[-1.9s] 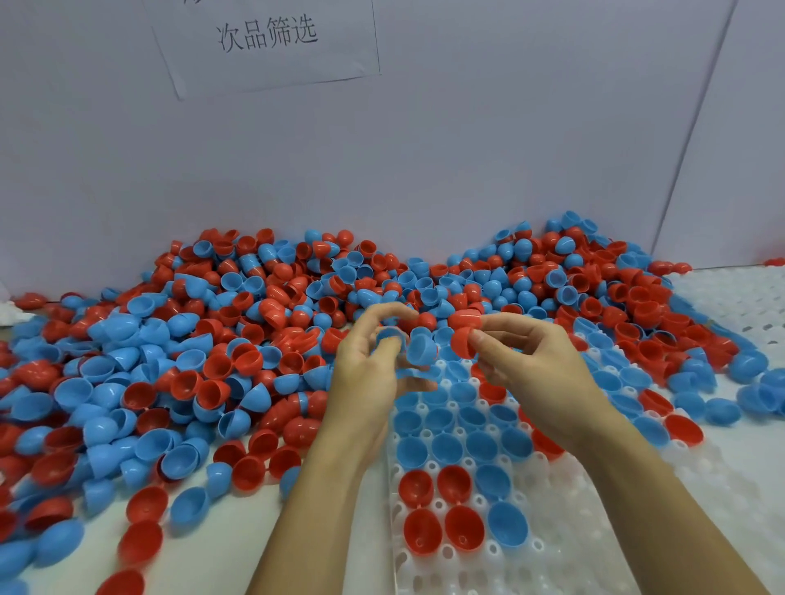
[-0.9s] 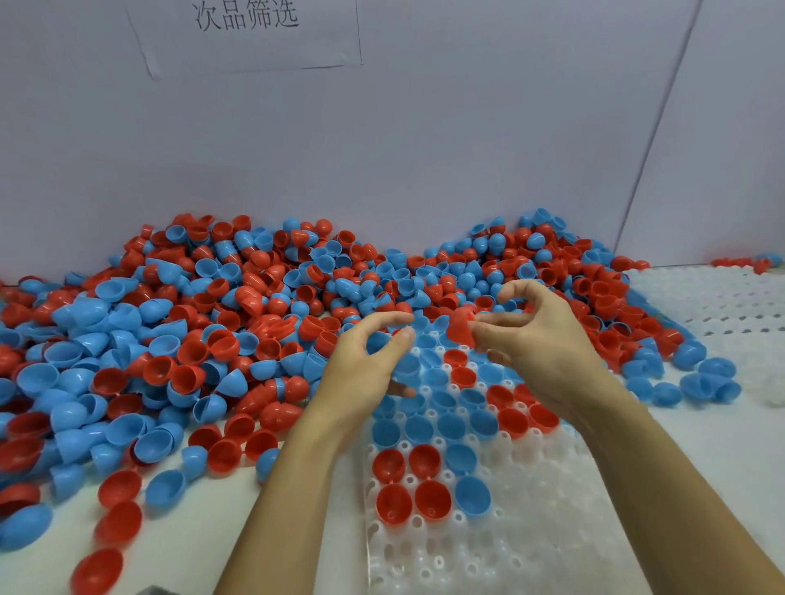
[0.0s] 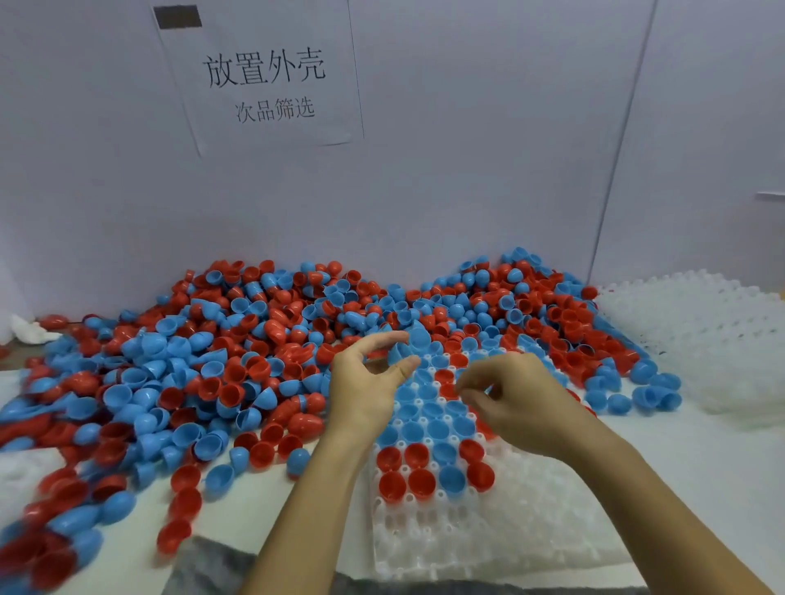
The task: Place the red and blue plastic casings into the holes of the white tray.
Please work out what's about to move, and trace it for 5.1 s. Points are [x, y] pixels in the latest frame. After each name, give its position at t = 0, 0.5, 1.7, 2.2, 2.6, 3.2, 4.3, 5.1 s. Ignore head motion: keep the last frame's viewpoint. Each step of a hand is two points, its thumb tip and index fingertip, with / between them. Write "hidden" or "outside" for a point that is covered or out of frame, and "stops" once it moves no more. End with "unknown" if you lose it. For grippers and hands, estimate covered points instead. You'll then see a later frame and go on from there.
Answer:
blue plastic casing: [418, 335] [455, 370] [496, 447] stops
blue plastic casing: [400, 356] [457, 389] [508, 474] stops
handful of red and blue casings: hidden hidden hidden hidden [304, 362] [277, 293] [305, 375] [311, 375]
left hand: [419, 355]/[411, 330] [473, 401]/[456, 363] [354, 383]/[357, 372] [319, 386]/[327, 335] [338, 381]/[334, 335] [301, 288]/[287, 284] [279, 350]/[299, 346] [303, 348]/[311, 346]
right hand: [463, 389]/[448, 387] [454, 374]/[453, 364] [499, 456]/[500, 457] [448, 395]/[451, 403] [410, 391]/[401, 398] [411, 367]/[393, 372] [355, 382]/[344, 361] [346, 414]/[326, 399]

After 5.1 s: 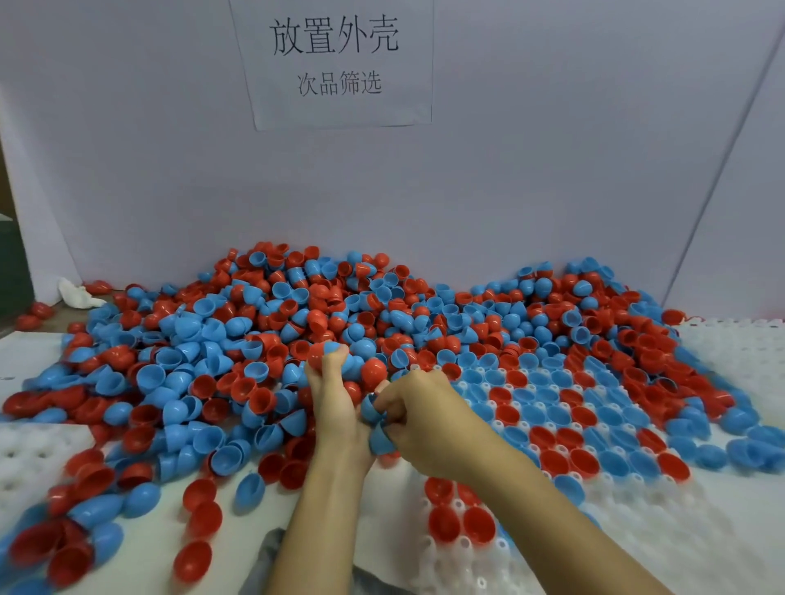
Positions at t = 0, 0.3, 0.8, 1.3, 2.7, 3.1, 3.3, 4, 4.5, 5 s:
handful of red and blue casings: [352, 378] [369, 377] [423, 385] [427, 384] [419, 387] [413, 380] [401, 387] [394, 371] [386, 374] [380, 377]
blue plastic casing: [372, 410] [468, 414] [599, 492] hidden hidden hidden hidden hidden [600, 494] [600, 494]
blue plastic casing: [383, 439] [472, 437] [615, 529] hidden hidden hidden hidden hidden [619, 529] [619, 529]
red plastic casing: hidden hidden hidden hidden hidden hidden hidden [421, 381] [498, 371] [633, 484]
red plastic casing: hidden hidden hidden hidden hidden hidden hidden hidden [500, 399] [665, 514]
left hand: [348, 348]/[353, 345] [370, 348]/[363, 347] [433, 370]/[429, 356] [442, 371]/[428, 361] [425, 363]/[454, 377] [401, 355]/[433, 367] [392, 352]/[404, 362] [407, 353]/[375, 335] [401, 355]/[385, 348] [393, 353]/[378, 349]
right hand: [390, 429]/[369, 409] [475, 420]/[457, 409] [608, 511]/[593, 498] [436, 402]/[449, 377] [446, 363]/[435, 355] [448, 369]/[440, 337] [443, 402]/[419, 367] [426, 380]/[420, 362] [502, 381]/[509, 377] [635, 469]/[648, 472]

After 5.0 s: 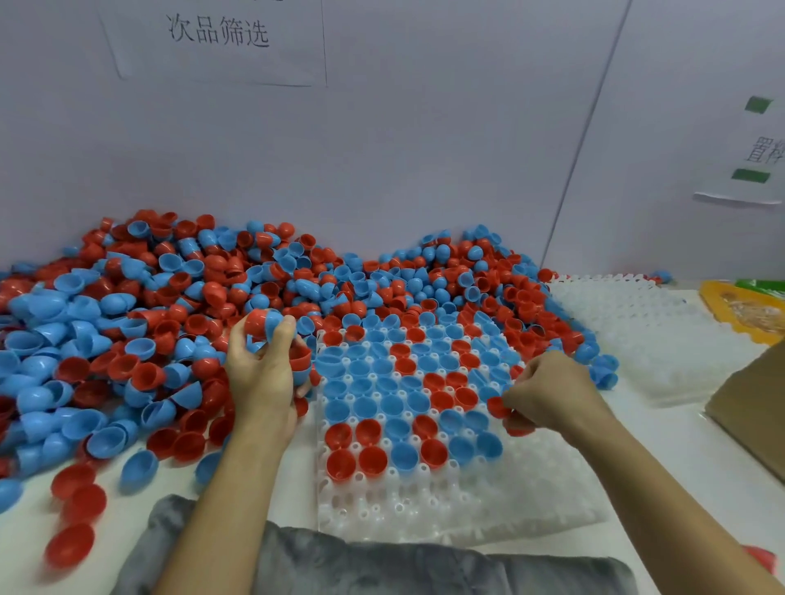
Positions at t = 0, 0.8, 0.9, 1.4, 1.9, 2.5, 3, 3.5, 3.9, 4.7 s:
handful of red and blue casings: [280, 341] [280, 341] [280, 342] [294, 346] [292, 341] [308, 339] stops
red plastic casing: [518, 424] [515, 442] stops
red plastic casing: hidden hidden hidden hidden hidden hidden [334, 330] [343, 338] [338, 323] [500, 376]
red plastic casing: hidden hidden hidden hidden hidden hidden hidden hidden [343, 355] [517, 394]
left hand: [290, 315]/[276, 313] [292, 318]/[276, 311] [292, 317]/[280, 312] [298, 315]/[301, 320] [289, 313]/[294, 317] [313, 314]/[302, 308] [308, 314]/[307, 316] [311, 314]/[280, 308] [323, 318]/[297, 306] [319, 316]/[309, 317]
right hand: [505, 397]/[514, 398] [515, 427]/[499, 420] [512, 425]/[499, 418] [400, 360]/[387, 360] [322, 330]/[320, 337] [336, 355]/[326, 349] [343, 330]/[335, 337] [349, 352]/[340, 352] [353, 346]/[340, 331] [507, 384]/[491, 379]

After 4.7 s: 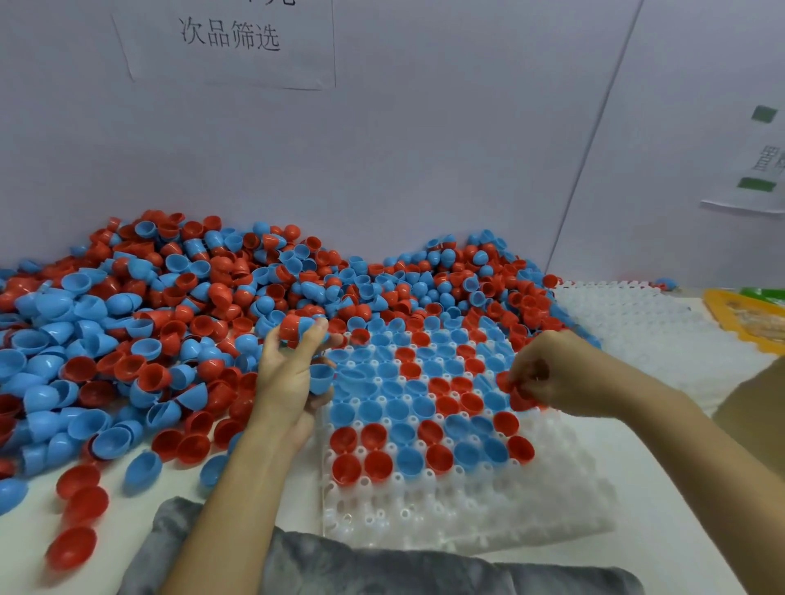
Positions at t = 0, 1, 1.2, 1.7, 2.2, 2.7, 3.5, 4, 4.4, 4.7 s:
handful of red and blue casings: [309, 343] [312, 346] [312, 346] [311, 345] [310, 344] [300, 338] [326, 354] [318, 361] [316, 362] [289, 365]
red plastic casing: [507, 382] hidden hidden hidden hidden [528, 419] stops
red plastic casing: [524, 400] [544, 445] stops
blue plastic casing: hidden hidden hidden hidden hidden hidden [551, 387] [551, 417] stops
blue plastic casing: [319, 379] [324, 380] [325, 380] [322, 377] [322, 377] [320, 373] [560, 408] [569, 440] stops
left hand: [326, 319]/[316, 319] [329, 323]/[322, 319] [331, 322]/[323, 320] [328, 321]/[320, 317] [327, 323]/[320, 321] [323, 317]/[290, 306] [338, 332]/[328, 331] [330, 361]/[325, 351] [334, 385]/[318, 323] [317, 397]/[303, 333]
right hand: [513, 390]/[497, 384] [477, 392]/[470, 369] [472, 397]/[466, 372] [466, 361]/[471, 354] [454, 355]/[454, 345] [331, 353]/[359, 389] [555, 401]/[556, 408] [564, 429]/[547, 422] [416, 345]/[394, 342] [303, 343]/[298, 345]

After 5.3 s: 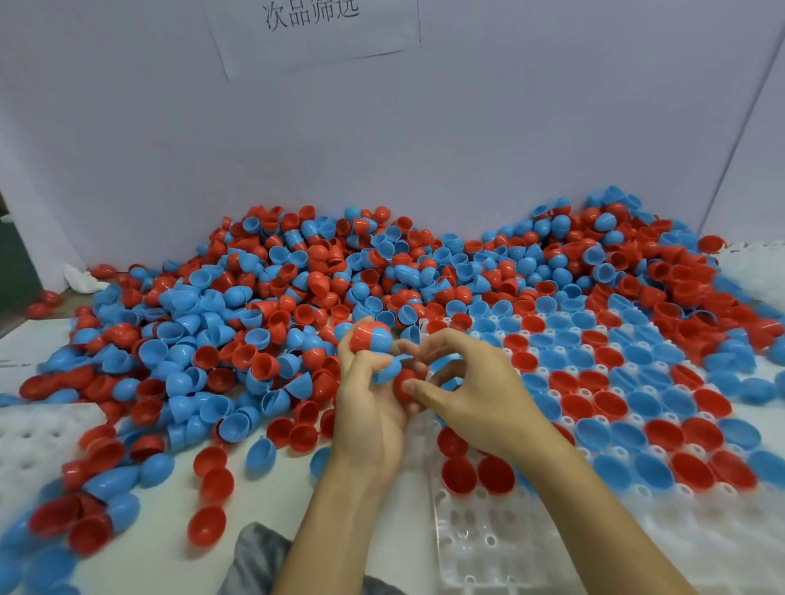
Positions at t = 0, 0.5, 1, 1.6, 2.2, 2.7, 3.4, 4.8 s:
handful of red and blue casings: [383, 356] [360, 357] [389, 355] [418, 352] [390, 353] [389, 382] [389, 380] [405, 382]
red plastic casing: hidden hidden hidden hidden hidden [415, 371] [460, 507] [463, 509]
red plastic casing: hidden hidden hidden hidden hidden [421, 405] [471, 550] [470, 555]
red plastic casing: hidden hidden hidden hidden hidden hidden [368, 369] [402, 365]
red plastic casing: hidden hidden hidden hidden hidden hidden [387, 379] [423, 379]
blue plastic casing: hidden hidden hidden hidden [395, 391] [400, 409] [406, 434] hidden
left hand: [395, 360]/[386, 319] [382, 367]/[356, 319] [413, 365]/[395, 324] [435, 362]/[433, 325] [399, 341]/[391, 328] [407, 371]/[407, 362] [400, 383]/[407, 379] [407, 369]/[426, 373]
right hand: [402, 385]/[414, 361] [489, 396]/[479, 386] [427, 335]/[409, 321] [420, 347]/[413, 329] [409, 360]/[411, 369] [421, 386]/[410, 371] [469, 517]/[456, 498] [425, 370]/[408, 359]

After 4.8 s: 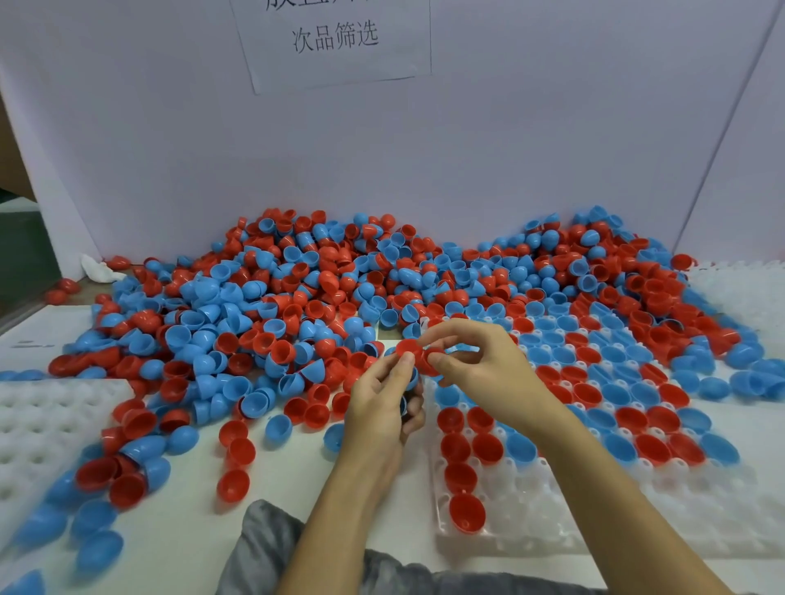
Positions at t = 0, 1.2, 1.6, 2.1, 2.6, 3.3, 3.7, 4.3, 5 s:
handful of red and blue casings: [411, 366] [413, 400] hidden hidden hidden hidden hidden hidden hidden
red plastic casing: [408, 351] [491, 480] [492, 471] stops
red plastic casing: [428, 362] [503, 513] [501, 506] [501, 506] [501, 506] [501, 506] [501, 506] [501, 506] hidden
blue plastic casing: hidden [421, 389] [421, 381] [459, 378] [531, 480] [527, 469] [527, 467] [529, 462] hidden
blue plastic casing: hidden [408, 417] [418, 410] [463, 407] [541, 514] [535, 507] [536, 506] hidden hidden
left hand: [413, 355]/[430, 358] [412, 362]/[436, 373] [415, 384]/[436, 363] [445, 382]/[449, 360] [424, 373]/[434, 362] [419, 379]/[422, 373] [403, 372]/[419, 383] [329, 364]/[306, 317] [315, 326]/[323, 312]
right hand: [429, 355]/[416, 344] [485, 504]/[490, 485] [482, 430]/[466, 424] [467, 391]/[457, 385] [537, 499]/[531, 483] [539, 489]/[534, 476] [537, 489]/[526, 472] [417, 275]/[396, 281] [389, 305]/[369, 310]

